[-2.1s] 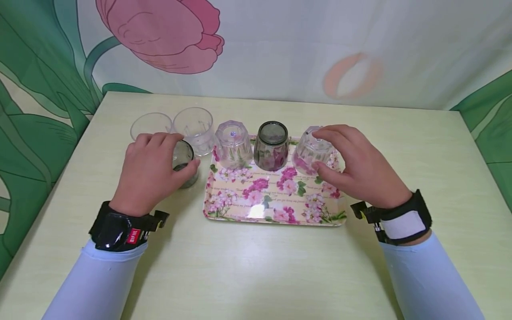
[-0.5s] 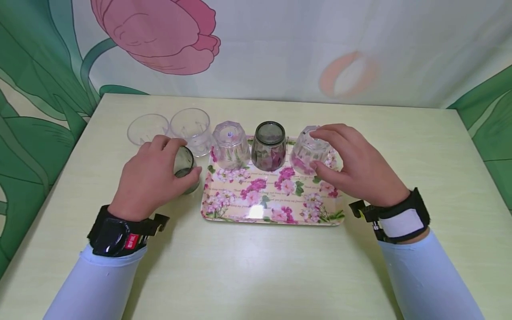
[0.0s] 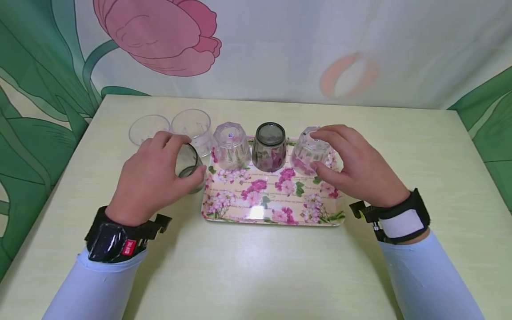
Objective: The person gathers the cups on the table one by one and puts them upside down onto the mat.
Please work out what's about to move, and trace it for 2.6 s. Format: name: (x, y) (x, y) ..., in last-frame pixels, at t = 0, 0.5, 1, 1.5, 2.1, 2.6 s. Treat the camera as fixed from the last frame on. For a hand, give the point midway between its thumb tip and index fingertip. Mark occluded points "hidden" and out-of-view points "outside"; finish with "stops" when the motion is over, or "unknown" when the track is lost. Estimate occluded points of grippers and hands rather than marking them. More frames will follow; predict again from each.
dark gray tinted cup: (189, 166) (202, 161) (226, 156) (247, 150) (259, 150) (266, 150)
left hand: (196, 156) (204, 152) (222, 146) (239, 140) (250, 141) (255, 141)

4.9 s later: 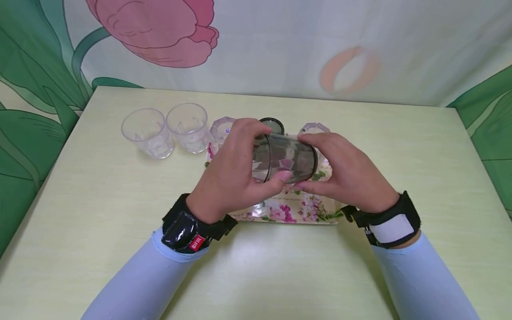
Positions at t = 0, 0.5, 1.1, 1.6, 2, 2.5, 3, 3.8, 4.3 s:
dark gray tinted cup: (285, 159) (286, 159) (288, 155) (288, 156) (289, 156) (298, 157) (308, 163) (309, 172) (309, 178)
right hand: (288, 164) (290, 164) (294, 160) (296, 159) (297, 158) (299, 155) (299, 156) (295, 161) (293, 169)

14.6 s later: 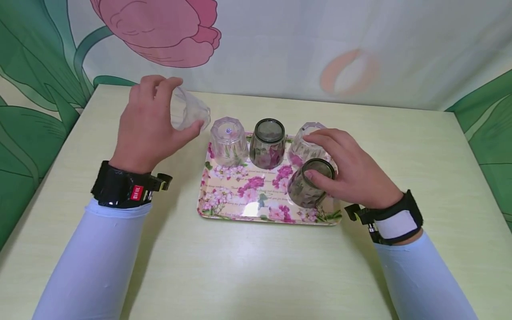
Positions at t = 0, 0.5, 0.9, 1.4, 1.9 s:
clear faceted cup: (188, 112) (196, 112) (213, 121) (241, 137) (254, 141)
left hand: (192, 109) (196, 109) (212, 120) (235, 134) (247, 138)

